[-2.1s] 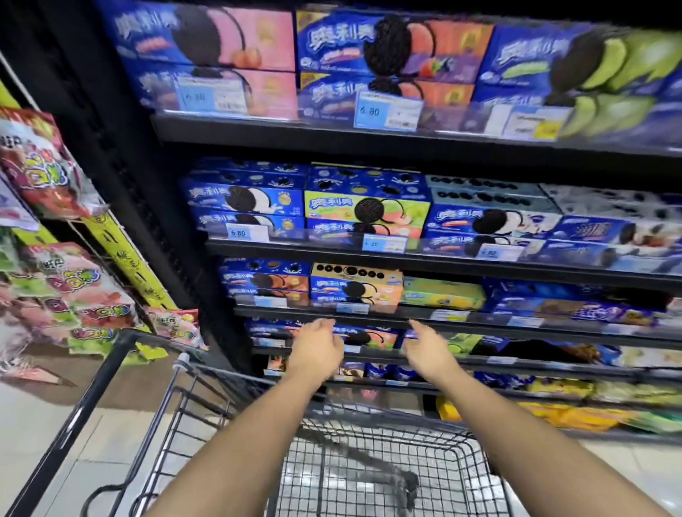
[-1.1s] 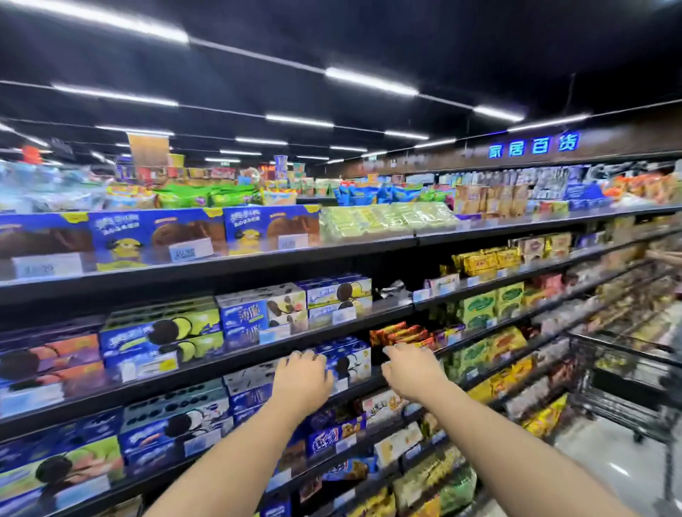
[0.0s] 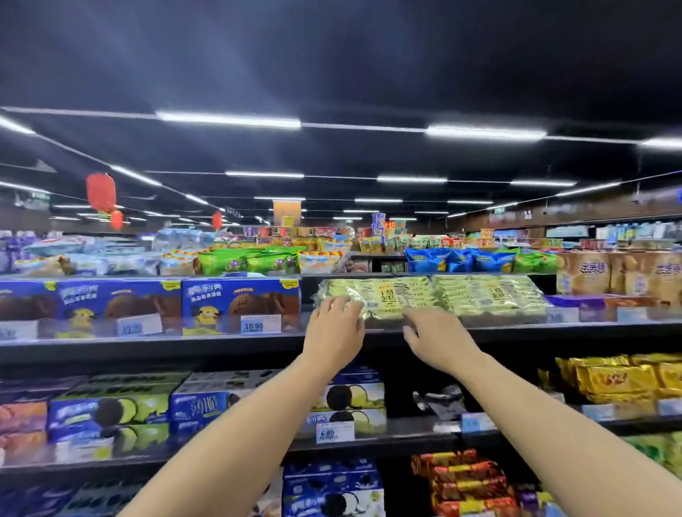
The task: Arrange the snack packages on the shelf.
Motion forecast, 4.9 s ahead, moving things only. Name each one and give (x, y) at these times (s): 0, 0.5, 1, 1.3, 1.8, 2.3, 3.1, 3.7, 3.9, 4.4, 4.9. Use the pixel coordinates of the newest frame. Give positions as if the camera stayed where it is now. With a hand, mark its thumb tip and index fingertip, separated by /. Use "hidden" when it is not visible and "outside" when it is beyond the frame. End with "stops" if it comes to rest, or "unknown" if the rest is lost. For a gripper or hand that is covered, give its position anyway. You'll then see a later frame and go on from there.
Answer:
pale green clear-wrapped snack pack: (377, 296) (378, 299) (375, 299) (370, 300) (362, 296) (362, 296) (362, 296) (362, 296) (362, 296) (362, 296) hidden
gold 3+2 biscuit pack: (616, 379) (616, 379) (616, 379) (616, 379) (616, 379) (616, 379) (610, 377) (590, 380) (592, 379) (613, 377) (615, 377)
gold 3+2 biscuit pack: (671, 375) (671, 375) (671, 375) (671, 375) (671, 375) (671, 375) outside stops
left hand: (357, 317)/(358, 303) (415, 298)/(388, 269) (448, 305)/(417, 276) (446, 299)/(419, 278) (519, 330)/(511, 311) (600, 403)/(588, 390) (656, 384)/(596, 346) (639, 384)/(591, 356) (644, 383)/(594, 356) (674, 385)/(651, 368) (666, 496)/(650, 480)
right hand: (405, 326)/(406, 314) (443, 289)/(443, 269) (452, 292)/(454, 276) (454, 291)/(455, 276) (541, 336)/(533, 318) (655, 403)/(635, 382) (681, 383)/(674, 372) (664, 372)/(645, 362) (668, 372)/(647, 363) outside/(674, 370) outside

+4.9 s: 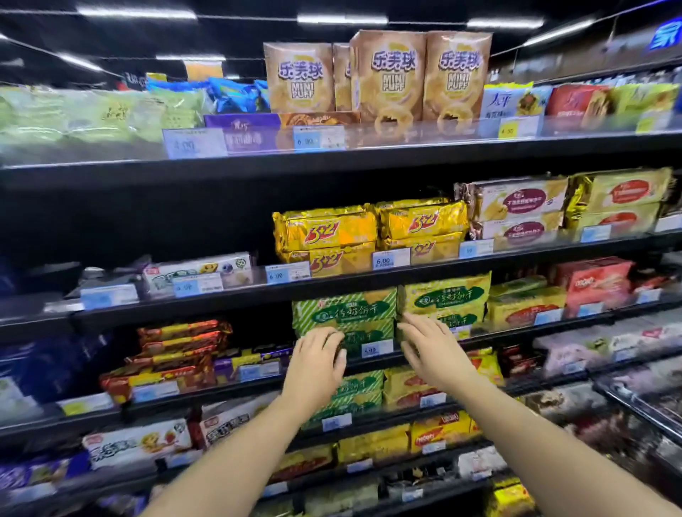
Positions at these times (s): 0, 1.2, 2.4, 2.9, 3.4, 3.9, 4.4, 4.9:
left hand: (343, 351)/(340, 337) (316, 360)/(295, 340) (385, 357)/(377, 350) (527, 309)/(512, 299) (545, 306)/(530, 299) (570, 310)/(559, 301) (560, 306)/(531, 277) (558, 303)/(533, 286)
right hand: (405, 344)/(400, 326) (391, 347)/(401, 324) (433, 350)/(424, 335) (577, 306)/(557, 287) (601, 307)/(579, 291) (621, 316)/(600, 301) (602, 304)/(582, 294) (592, 288)/(574, 281)

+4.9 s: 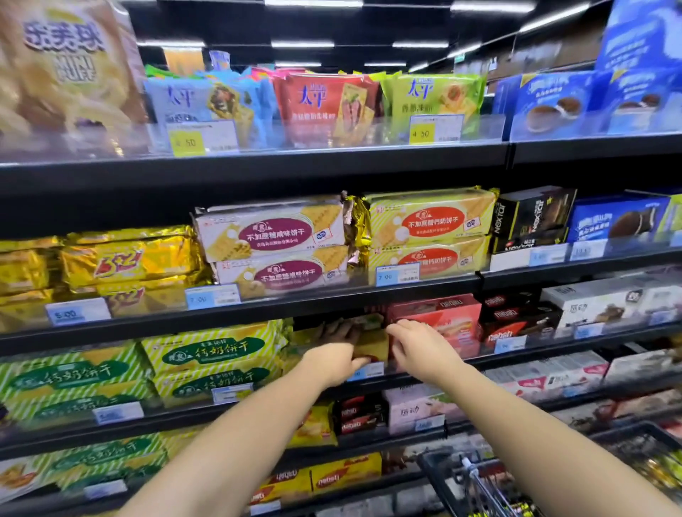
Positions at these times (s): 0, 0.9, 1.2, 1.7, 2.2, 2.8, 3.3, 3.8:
left hand: (369, 356)/(356, 330) (259, 231)/(257, 202) (253, 228)/(258, 203) (257, 227)/(256, 201) (245, 291)/(243, 257) (193, 396)/(201, 367) outside/(137, 502) (109, 504)/(102, 466)
right hand: (397, 343)/(387, 330) (289, 239)/(299, 203) (286, 236)/(296, 199) (294, 245)/(302, 199) (306, 298)/(311, 260) (265, 378)/(263, 339) (218, 501)/(217, 459) (158, 516)/(162, 473)

